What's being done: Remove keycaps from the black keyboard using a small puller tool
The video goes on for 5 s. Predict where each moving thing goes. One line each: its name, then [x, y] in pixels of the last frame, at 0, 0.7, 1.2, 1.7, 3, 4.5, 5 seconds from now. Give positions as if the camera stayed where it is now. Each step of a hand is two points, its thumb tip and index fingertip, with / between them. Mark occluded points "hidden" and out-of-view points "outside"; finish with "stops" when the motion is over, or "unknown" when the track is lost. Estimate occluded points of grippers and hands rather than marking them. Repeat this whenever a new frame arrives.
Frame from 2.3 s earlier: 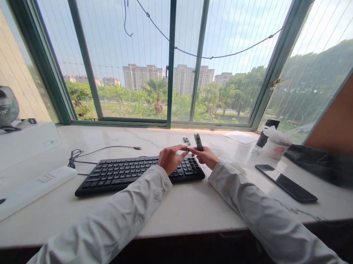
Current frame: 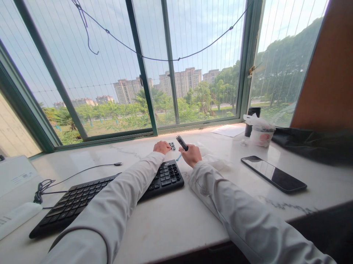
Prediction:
black keycap puller tool: [183, 144] [182, 144] [182, 144] [182, 144] [181, 144] [175, 152] [176, 152]
left hand: [171, 149]/[171, 148] [172, 149]/[171, 148] [172, 149]/[171, 148] [171, 149]/[171, 148] [175, 192]/[167, 162] [174, 193]/[167, 164] [174, 194]/[167, 165]
right hand: [181, 149]/[180, 151] [181, 149]/[180, 151] [181, 149]/[180, 151] [180, 149]/[180, 152] [172, 147]/[174, 153] [165, 154]/[168, 160] [165, 154]/[167, 160]

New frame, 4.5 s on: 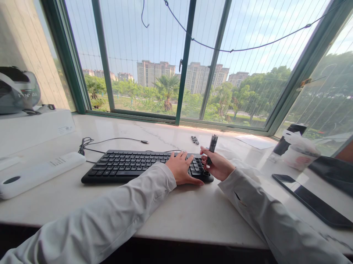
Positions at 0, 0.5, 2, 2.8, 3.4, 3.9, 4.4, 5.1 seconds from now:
black keycap puller tool: [212, 147] [213, 147] [213, 147] [214, 147] [211, 146] [205, 148] [209, 149] [211, 153]
left hand: [204, 186]/[195, 156] [204, 186]/[195, 157] [204, 186]/[194, 156] [205, 185]/[194, 156] [204, 186]/[195, 157] [203, 184]/[195, 155] [202, 184]/[195, 157] [207, 178]/[203, 174]
right hand: [200, 146]/[202, 153] [200, 146]/[201, 153] [200, 146]/[202, 153] [201, 146]/[204, 153] [199, 146]/[202, 154] [196, 148]/[196, 159] [199, 149]/[202, 163] [201, 151]/[203, 163]

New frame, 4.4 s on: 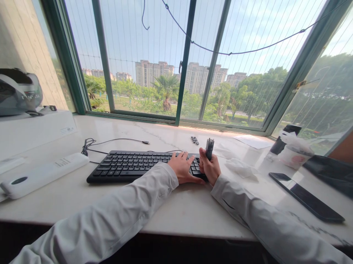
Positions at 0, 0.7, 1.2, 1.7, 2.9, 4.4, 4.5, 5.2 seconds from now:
black keycap puller tool: [210, 150] [211, 153] [212, 154] [213, 154] [221, 150] [231, 148] [229, 147] [209, 149]
black keycap: hidden hidden hidden hidden hidden [201, 167] [201, 167] [197, 152]
left hand: [203, 183]/[195, 157] [207, 177]/[204, 173] [207, 178]/[204, 173] [207, 177]/[203, 173] [207, 177]/[204, 172] [207, 176]/[206, 168] [206, 174]/[207, 166] [196, 159]/[202, 146]
right hand: [200, 149]/[202, 162] [201, 152]/[203, 163] [201, 152]/[204, 165] [201, 153]/[205, 166] [207, 150]/[214, 163] [219, 144]/[225, 156] [217, 143]/[223, 154] [198, 154]/[198, 157]

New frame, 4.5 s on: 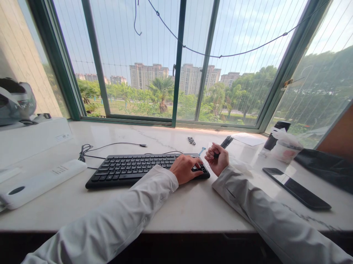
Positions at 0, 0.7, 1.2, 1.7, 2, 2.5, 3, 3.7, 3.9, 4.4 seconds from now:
black keycap puller tool: [223, 145] [205, 149] [206, 148] [208, 147] stops
black keycap: [197, 166] [193, 152] [194, 153] [182, 155] [178, 149] hidden hidden hidden hidden hidden
left hand: [203, 173]/[203, 165] [193, 159]/[197, 146] [195, 156]/[195, 149] [188, 155]/[187, 156] [184, 149]/[183, 150] [190, 141]/[190, 142] [191, 146]/[191, 145] stops
right hand: [212, 143]/[218, 153] [195, 154]/[194, 156] [196, 152]/[196, 157] [205, 147]/[205, 155] [207, 149]/[206, 154] [210, 148]/[209, 152] stops

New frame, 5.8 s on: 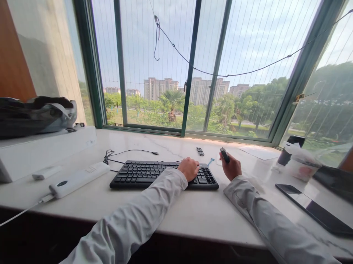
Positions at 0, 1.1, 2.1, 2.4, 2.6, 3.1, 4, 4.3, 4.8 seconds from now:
black keycap puller tool: [225, 156] [208, 152] [205, 150] stops
right hand: [220, 155]/[220, 160] [202, 148]/[203, 153] [200, 149]/[202, 153] [197, 148]/[200, 155] stops

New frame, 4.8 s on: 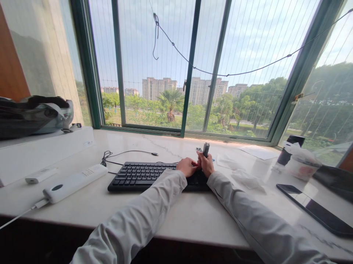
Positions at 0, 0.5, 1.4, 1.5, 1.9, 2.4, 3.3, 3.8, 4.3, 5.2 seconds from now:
black keycap puller tool: [206, 151] [206, 151] [209, 152] [209, 153] [207, 158] [207, 160] [206, 160] [206, 157] [205, 152] [213, 152]
black keycap: [197, 164] [193, 157] [190, 157] [190, 158] hidden hidden [194, 148] stops
left hand: [200, 168]/[198, 167] [197, 158]/[197, 158] [194, 160]/[193, 157] [193, 160]/[192, 157] [190, 156]/[189, 155] [193, 148]/[193, 147] [195, 150]/[194, 148] [194, 147]/[193, 144] [197, 157]/[195, 157] [198, 168]/[196, 169]
right hand: [197, 151]/[203, 160] [199, 155]/[201, 158] [208, 154]/[209, 157] [210, 156]/[212, 158] [211, 163]/[212, 163] [212, 164]/[212, 163] [213, 164]/[211, 163] [211, 161]/[211, 162] [208, 156]/[207, 157] [205, 148]/[207, 157]

